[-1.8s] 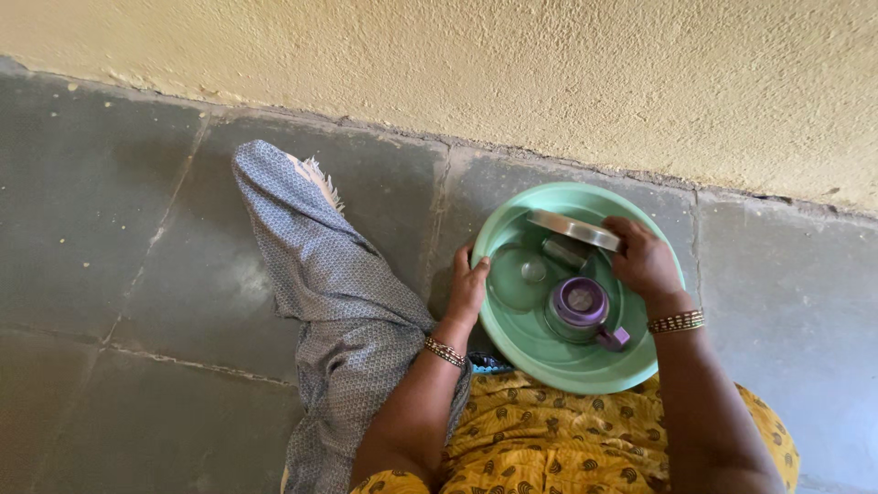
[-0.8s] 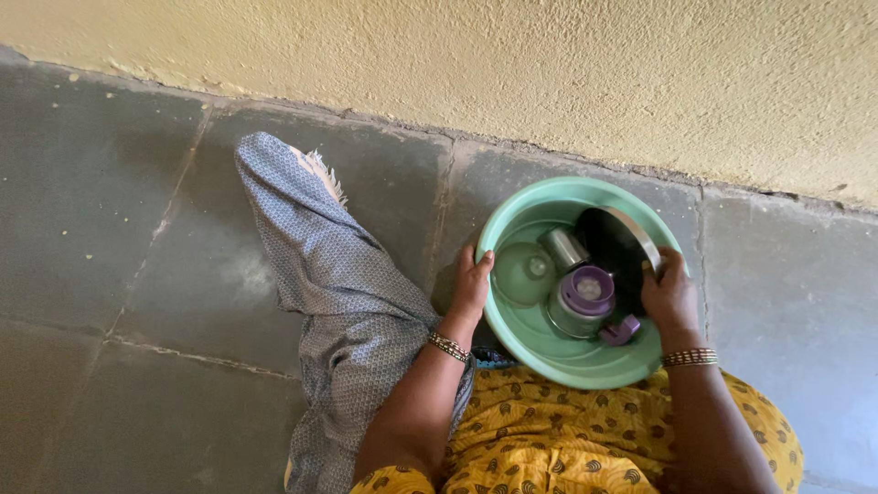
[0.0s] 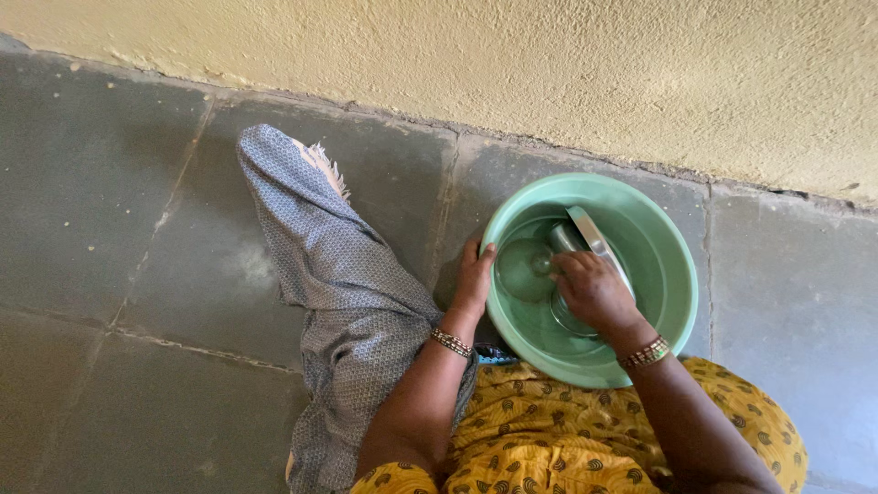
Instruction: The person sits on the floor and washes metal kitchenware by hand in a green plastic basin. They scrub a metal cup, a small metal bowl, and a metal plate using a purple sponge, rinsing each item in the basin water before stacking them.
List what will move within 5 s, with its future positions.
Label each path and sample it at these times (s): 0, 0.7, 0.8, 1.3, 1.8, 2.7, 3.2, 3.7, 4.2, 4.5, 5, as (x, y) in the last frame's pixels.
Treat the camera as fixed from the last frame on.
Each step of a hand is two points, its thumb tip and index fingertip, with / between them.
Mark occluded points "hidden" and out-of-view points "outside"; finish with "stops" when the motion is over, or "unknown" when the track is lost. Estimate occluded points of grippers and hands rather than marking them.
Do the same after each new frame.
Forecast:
round steel plate: (601, 251) (599, 268) (595, 270) (604, 255) (590, 258) (633, 256) stops
steel tumbler cup: (565, 240) (542, 241) (532, 247) (532, 247) (530, 268) (581, 253) (604, 278) (618, 317) (600, 322) (607, 335) (646, 356)
clear plastic dome lid: (525, 269) (517, 279) (515, 284) (537, 322) (537, 322) (537, 322) (537, 322) hidden hidden hidden hidden
left hand: (491, 246)/(492, 243) (491, 245)/(491, 234) (490, 244)/(489, 235) (493, 244)/(493, 239) (493, 246)/(492, 242) (493, 245)/(488, 235) (507, 255)/(487, 224) (585, 363)/(599, 336) (546, 298)/(565, 305) (558, 319)/(557, 322) (576, 341)/(585, 321)
right hand: (557, 278)/(556, 265) (548, 267)/(543, 249) (543, 277)/(536, 259) (557, 256)/(557, 234) (542, 253)/(531, 236) (609, 262)/(589, 258) (622, 278)/(612, 276) (607, 307)/(610, 308) (554, 348)/(567, 304) (560, 364)/(587, 292) (620, 353)/(585, 301)

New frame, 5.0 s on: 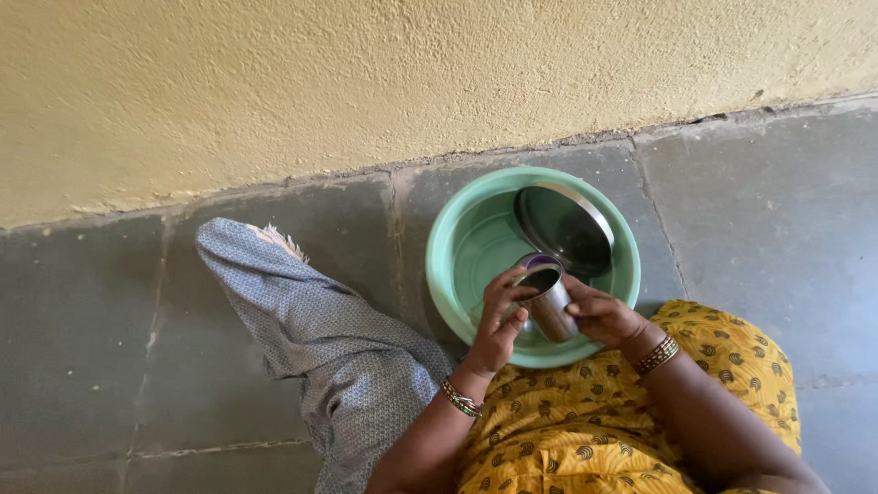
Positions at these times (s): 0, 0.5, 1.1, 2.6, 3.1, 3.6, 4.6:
steel tumbler cup: (549, 303) (569, 301) (577, 297) (537, 285) (537, 276) (642, 200) (498, 258)
left hand: (526, 312)/(534, 291) (567, 326)/(555, 276) (584, 322)/(581, 271) (534, 295)/(532, 271) (525, 288)/(527, 271) (497, 287)/(479, 264) (481, 285)/(465, 263)
right hand: (570, 309)/(537, 273) (567, 307)/(546, 264) (568, 300)/(546, 279) (545, 274)/(527, 269) (546, 286)/(536, 256) (640, 228)/(666, 191) (527, 277)/(532, 243)

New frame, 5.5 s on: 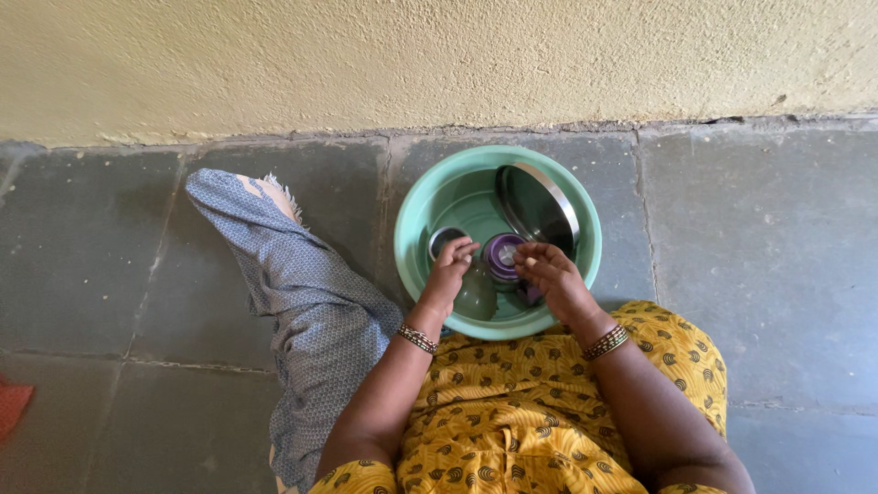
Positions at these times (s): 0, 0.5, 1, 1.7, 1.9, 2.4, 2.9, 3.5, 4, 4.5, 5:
steel tumbler cup: (447, 244) (451, 244) (457, 239) (475, 218) stops
clear plastic dome lid: (473, 294) (473, 294) (473, 294) (473, 294) (473, 294) (473, 294) (473, 294) (473, 294) (469, 291) (458, 282) (449, 263)
left hand: (470, 258)/(472, 239) (457, 252)/(448, 235) (455, 257)/(439, 238) (457, 258)/(442, 237) (458, 259)/(443, 239) (462, 258)/(453, 239) (464, 259)/(454, 239) (461, 259)/(449, 242) (453, 273)/(449, 255) (437, 261)/(429, 245) (439, 253)/(433, 237)
right hand: (531, 257)/(525, 245) (531, 256)/(523, 251) (532, 256)/(522, 253) (530, 257)/(522, 253) (531, 257)/(521, 253) (532, 256)/(523, 253) (552, 246)/(545, 244) (548, 249)/(540, 247) stops

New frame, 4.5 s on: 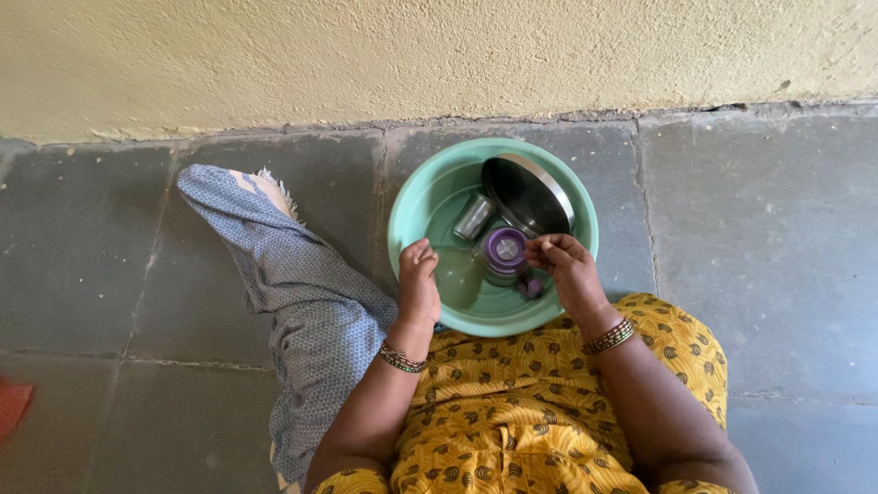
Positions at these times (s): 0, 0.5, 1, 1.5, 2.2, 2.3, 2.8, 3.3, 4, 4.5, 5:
round steel plate: (528, 198) (528, 198) (528, 198) (524, 200) (527, 209) (529, 211) (522, 214) (530, 216) (525, 225) stops
steel mixer jar with purple base and handle: (505, 251) (505, 251) (505, 251) (505, 251) (505, 251) (505, 251) (502, 257) (491, 264) (501, 239) (514, 242) (492, 264)
clear plastic dome lid: (457, 277) (446, 259) (454, 259) (457, 263) (446, 243) (444, 241) (436, 252) stops
left hand: (435, 255)/(427, 239) (437, 248)/(430, 231) (445, 251)/(436, 233) (455, 266)/(446, 239) (469, 275)/(463, 249) (473, 276)/(467, 250) (485, 286)/(498, 262) (488, 278)/(497, 272) (466, 251)/(473, 248) (480, 262)/(473, 250) (448, 260)/(449, 235)
right hand: (547, 242)/(538, 241) (546, 243)/(538, 241) (547, 242)/(539, 242) (559, 219)/(575, 187) (540, 221)/(558, 194) (536, 223)/(556, 190) (540, 233)/(545, 195) (532, 228)/(562, 187) (503, 269)/(506, 244) (513, 273)/(511, 256) (508, 283)/(501, 275)

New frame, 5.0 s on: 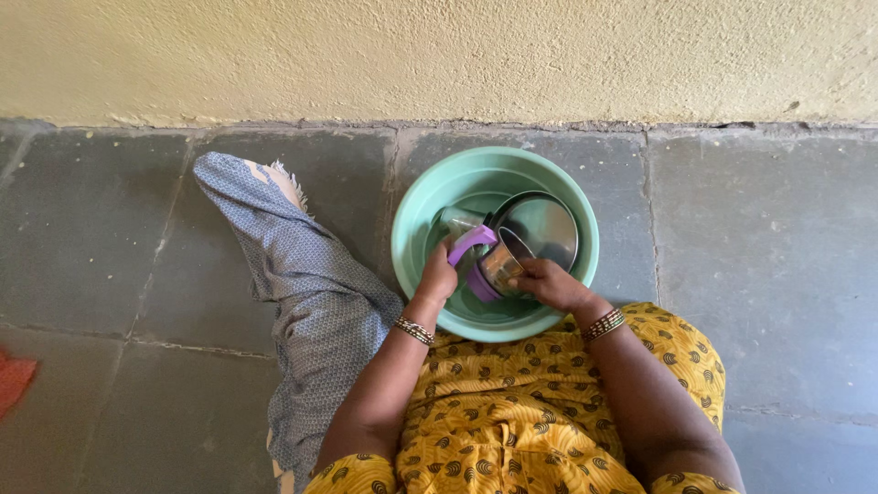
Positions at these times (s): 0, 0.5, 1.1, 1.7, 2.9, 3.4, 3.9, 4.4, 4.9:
round steel plate: (536, 231) (536, 231) (517, 233) (524, 216) (541, 230) (547, 225) (534, 225) (508, 215) (503, 214)
steel tumbler cup: (461, 220) (461, 220) (461, 220) (455, 221) (488, 219) stops
steel mixer jar with purple base and handle: (499, 263) (498, 265) (497, 268) (500, 293) stops
clear plastic dome lid: (448, 246) (448, 246) (448, 246) (448, 246) hidden hidden (458, 254) (427, 230) (414, 220)
left hand: (455, 257)/(457, 233) (445, 242)/(436, 227) (470, 268)/(466, 242) (478, 269)/(478, 252) (488, 231)/(489, 235) (476, 243)/(480, 233) (456, 242)/(440, 217) (468, 262)/(455, 231) (472, 256)/(460, 220)
right hand: (513, 284)/(508, 275) (507, 300)/(491, 287) (552, 245)/(555, 213) (564, 235)/(555, 198) (563, 243)/(563, 202) (570, 242)/(561, 202) (568, 236)/(577, 199) (565, 236)/(572, 200) (569, 238)/(581, 202)

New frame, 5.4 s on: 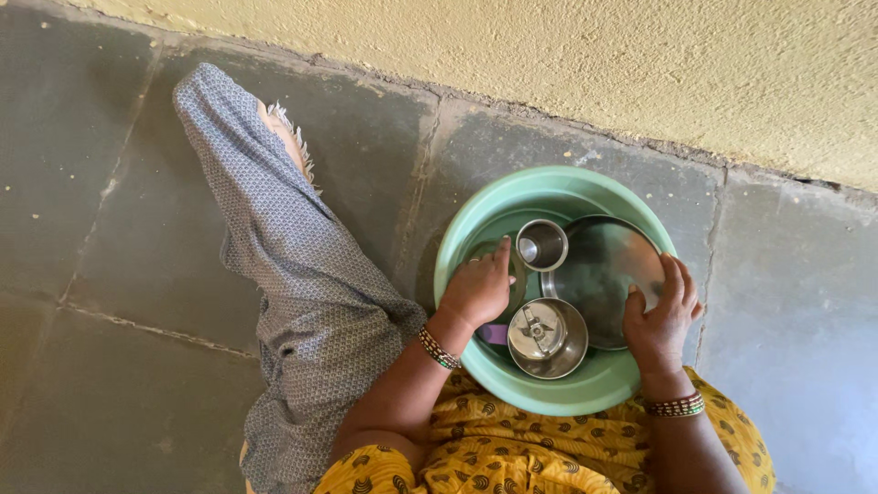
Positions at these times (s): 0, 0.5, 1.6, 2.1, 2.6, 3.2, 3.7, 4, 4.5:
left hand: (512, 277)/(502, 236) (510, 275)/(503, 238) (510, 280)/(497, 244) (511, 278)/(499, 242) (511, 279)/(501, 242) (510, 278)/(501, 240) (510, 273)/(508, 249) (505, 271)/(517, 252) (504, 270)/(521, 265)

